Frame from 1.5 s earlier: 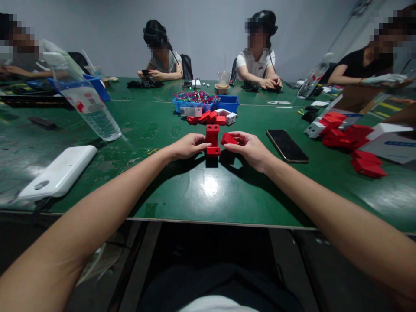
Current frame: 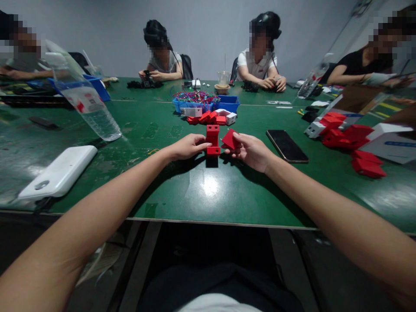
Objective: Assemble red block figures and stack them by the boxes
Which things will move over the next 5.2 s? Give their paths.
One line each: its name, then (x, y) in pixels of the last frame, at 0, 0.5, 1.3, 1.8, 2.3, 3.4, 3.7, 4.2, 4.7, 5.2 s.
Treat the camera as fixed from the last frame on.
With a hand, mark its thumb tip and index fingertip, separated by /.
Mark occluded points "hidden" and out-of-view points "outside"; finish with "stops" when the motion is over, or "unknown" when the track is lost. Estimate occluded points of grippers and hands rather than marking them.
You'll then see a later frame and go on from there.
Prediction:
right hand: (230, 132)/(229, 138) (230, 137)/(232, 134) (228, 154)/(230, 134) (226, 152)/(226, 135) (232, 128)/(227, 133) (229, 139)/(231, 130) (226, 141)/(229, 134) (229, 136)/(229, 136) (231, 127)/(227, 136) (228, 135)/(226, 143)

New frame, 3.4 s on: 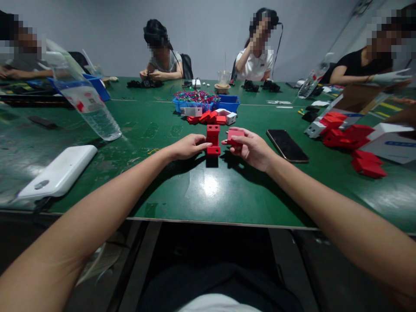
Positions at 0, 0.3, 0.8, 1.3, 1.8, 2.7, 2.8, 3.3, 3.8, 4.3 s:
small red block with pegs: (235, 139) (234, 137) (232, 139) (234, 141) (231, 135) (230, 138) (231, 138) (232, 139) (232, 140) (227, 143)
right hand: (229, 138)/(231, 129) (227, 141)/(229, 133) (229, 136)/(229, 136) (232, 127)/(228, 136) (228, 135)/(227, 142) (227, 136)/(229, 153) (227, 136)/(231, 153) (227, 137)/(232, 153) (227, 139)/(234, 155) (225, 143)/(218, 150)

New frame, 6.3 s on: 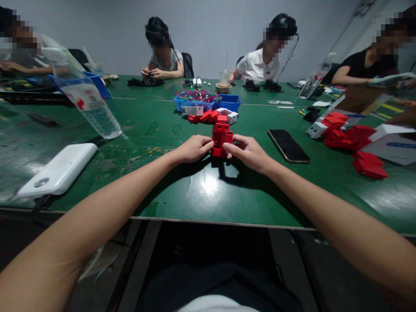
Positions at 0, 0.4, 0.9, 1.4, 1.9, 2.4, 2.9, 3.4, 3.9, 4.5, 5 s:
small red block with pegs: (227, 140) (227, 140) (242, 127) (238, 131) (238, 132) (236, 138) (227, 142) (230, 139) (228, 143) (228, 141) (227, 140)
right hand: (223, 146)/(224, 148) (225, 146)/(223, 147) (249, 122)/(233, 133) (245, 124)/(228, 137) (237, 133)/(230, 137) (230, 139)/(229, 139) (221, 155)/(227, 142) (231, 134)/(226, 135) (227, 138)/(224, 138) (229, 134)/(225, 141) (224, 143)/(220, 143)

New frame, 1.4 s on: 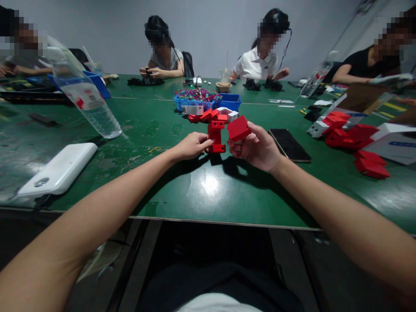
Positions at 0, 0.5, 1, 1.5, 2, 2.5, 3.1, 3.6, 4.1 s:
small red block with pegs: (239, 130) (238, 131) (237, 137) (227, 141) (230, 138) (228, 142) (228, 140) (227, 139) (227, 142)
right hand: (245, 123)/(229, 136) (238, 132)/(230, 136) (230, 138)/(229, 138) (221, 154)/(227, 142) (231, 133)/(226, 134) (228, 137)/(224, 137) (229, 133)/(225, 140) (225, 142)/(220, 142) (227, 140)/(220, 143)

